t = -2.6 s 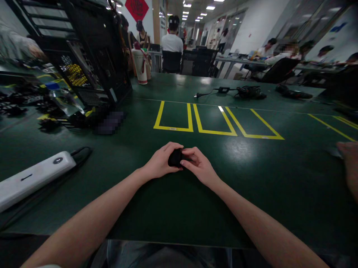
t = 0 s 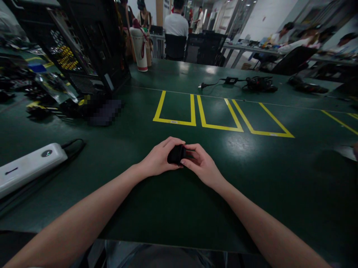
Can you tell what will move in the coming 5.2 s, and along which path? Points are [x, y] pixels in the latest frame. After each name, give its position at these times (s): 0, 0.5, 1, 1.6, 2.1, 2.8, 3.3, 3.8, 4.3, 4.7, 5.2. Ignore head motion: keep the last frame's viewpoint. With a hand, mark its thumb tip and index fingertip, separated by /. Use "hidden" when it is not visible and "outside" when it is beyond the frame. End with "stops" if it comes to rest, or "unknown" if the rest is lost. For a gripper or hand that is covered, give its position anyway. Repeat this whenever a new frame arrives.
right hand: [184, 162]/[183, 149] [184, 162]/[183, 149] [183, 161]/[183, 148] [183, 165]/[182, 151] [183, 164]/[182, 149] [184, 163]/[183, 151] [182, 165]/[184, 153] [183, 165]/[183, 152] [183, 168]/[184, 154] [183, 166]/[184, 154] [190, 164]/[191, 151]

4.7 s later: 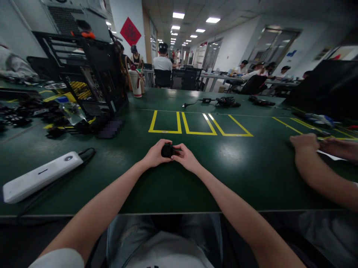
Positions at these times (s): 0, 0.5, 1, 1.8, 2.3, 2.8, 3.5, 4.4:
small black bundle: [168, 150] [171, 151] [176, 141] [140, 211] [69, 187] [68, 186] [146, 160] [170, 149]
left hand: [173, 159]/[173, 143] [173, 159]/[172, 143] [179, 145]/[174, 134] [137, 217]/[149, 201] [77, 185]/[77, 175] [75, 187]/[79, 173] [149, 167]/[151, 155] [175, 155]/[173, 138]
right hand: [172, 157]/[173, 149] [178, 157]/[179, 148] [182, 149]/[183, 142] [137, 224]/[147, 196] [219, 179]/[221, 173] [215, 181]/[213, 178] [181, 174]/[179, 168] [176, 152]/[173, 143]

